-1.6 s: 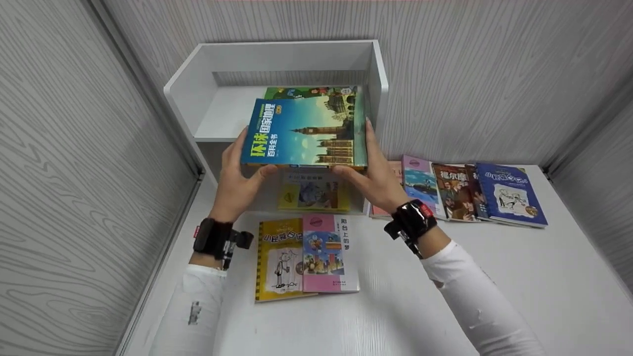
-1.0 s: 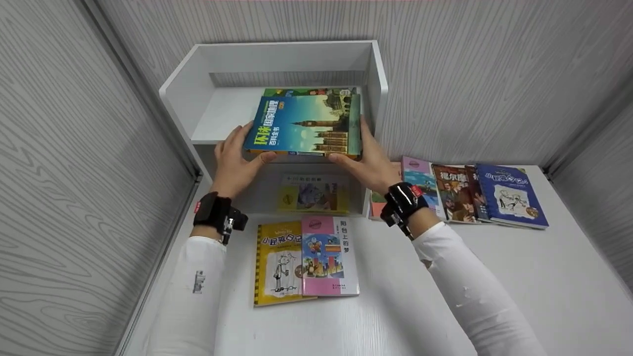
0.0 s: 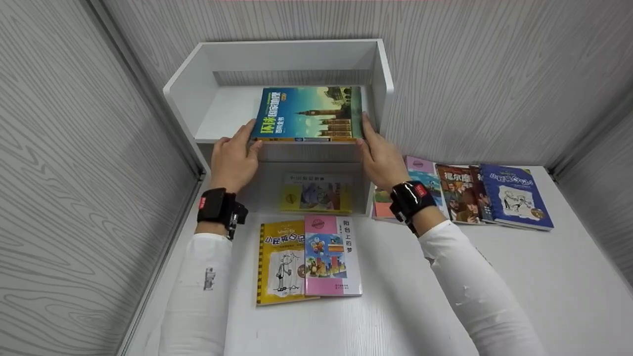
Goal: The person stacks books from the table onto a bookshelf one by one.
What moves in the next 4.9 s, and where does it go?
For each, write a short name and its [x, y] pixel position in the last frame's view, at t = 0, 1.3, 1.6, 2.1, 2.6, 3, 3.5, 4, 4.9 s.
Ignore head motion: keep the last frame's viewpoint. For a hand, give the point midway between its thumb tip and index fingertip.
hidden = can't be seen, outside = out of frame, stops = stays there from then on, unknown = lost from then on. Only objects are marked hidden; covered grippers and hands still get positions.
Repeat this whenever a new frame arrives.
left hand: [254, 127] [255, 122] [255, 123] [254, 123] [254, 124] [256, 132] [275, 182] [303, 245] [313, 257]
right hand: [355, 122] [356, 121] [357, 121] [356, 122] [359, 123] [360, 140] [363, 191] [360, 250] [352, 268]

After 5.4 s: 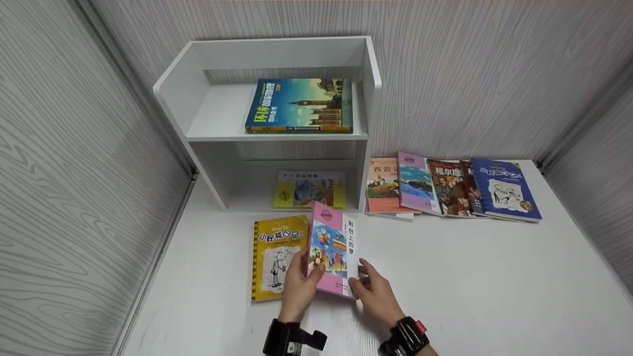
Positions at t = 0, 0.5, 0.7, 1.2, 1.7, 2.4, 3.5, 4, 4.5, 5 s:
pink and white book: [333, 249] [347, 241] [350, 239] [342, 246] [352, 256] [348, 256] [330, 254] [321, 243] [311, 220] [308, 206]
left hand: [313, 250] [323, 249] [326, 251] [324, 250] [312, 249] [302, 249] [287, 250] [290, 242] [278, 220] [275, 206]
right hand: [351, 263] [361, 260] [367, 255] [378, 249] [387, 249] [395, 234] [364, 261] [354, 247] [343, 223] [337, 207]

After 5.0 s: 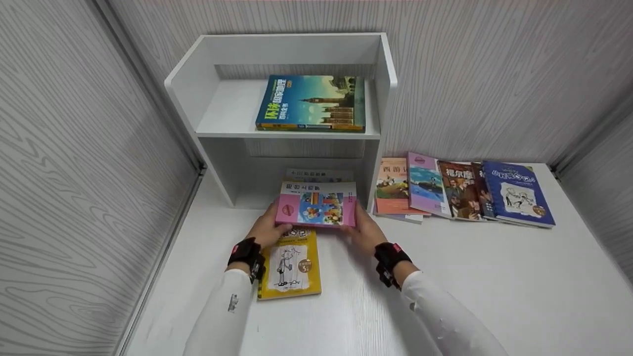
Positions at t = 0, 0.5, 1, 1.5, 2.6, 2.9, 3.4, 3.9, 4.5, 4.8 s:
pink and white book: [316, 205] [318, 203] [316, 198] [318, 192] [318, 185] stops
left hand: [283, 204] [285, 205] [285, 202] [284, 200] [279, 201] [279, 199] [279, 199] [279, 199] [275, 201] [269, 215]
right hand: [345, 207] [348, 207] [349, 207] [349, 203] [349, 205] [348, 204] [349, 204] [349, 206] [350, 208] [353, 220]

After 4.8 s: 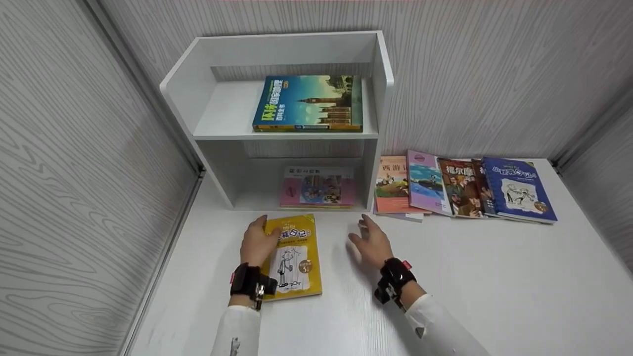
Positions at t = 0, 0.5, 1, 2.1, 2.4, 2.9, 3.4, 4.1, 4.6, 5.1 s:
yellow Wimpy Kid book: [291, 256] [291, 256] [290, 256] [312, 245] [336, 241] [351, 241] [358, 248] [360, 270] [344, 254] [340, 259]
left hand: [269, 216] [263, 259] [265, 269] [291, 248] [318, 251] [337, 255] [313, 243] [312, 245] [294, 244] [294, 248]
right hand: [353, 219] [342, 251] [320, 270] [338, 259] [357, 250] [382, 243] [390, 243] [393, 231] [395, 235] [376, 255]

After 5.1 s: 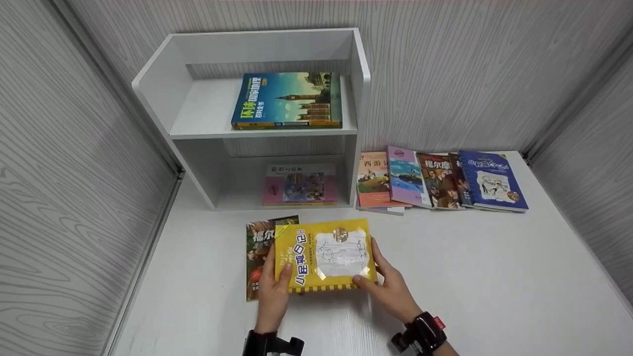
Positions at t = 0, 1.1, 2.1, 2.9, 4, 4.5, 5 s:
yellow Wimpy Kid book: [324, 255] [315, 238] [300, 203] [299, 194] [299, 184] stops
left hand: [278, 246] [279, 239] [271, 206] [269, 197] [260, 195] stops
right hand: [359, 249] [347, 241] [327, 206] [326, 199] [331, 194] stops

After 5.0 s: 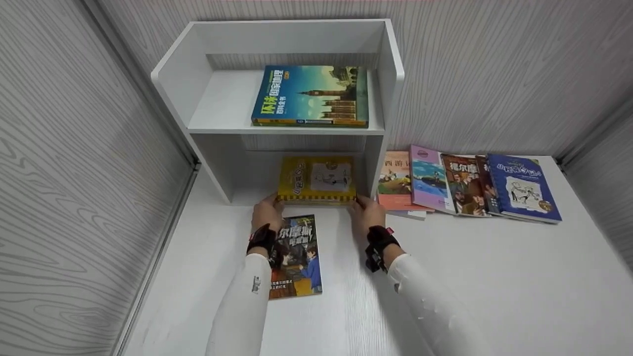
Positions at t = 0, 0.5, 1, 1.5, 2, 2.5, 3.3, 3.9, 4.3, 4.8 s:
dark illustrated Sherlock Holmes book: [294, 255] [294, 255] [294, 255] [294, 255] [294, 255] [294, 255] [294, 255] [295, 261] [305, 262] [333, 249]
left hand: [278, 193] [280, 194] [280, 193] [279, 194] [280, 193] [280, 207] [264, 263] [274, 269] [275, 259] [298, 248]
right hand: [349, 195] [349, 195] [351, 194] [351, 195] [351, 195] [360, 213] [362, 246] [356, 254] [357, 256] [363, 251]

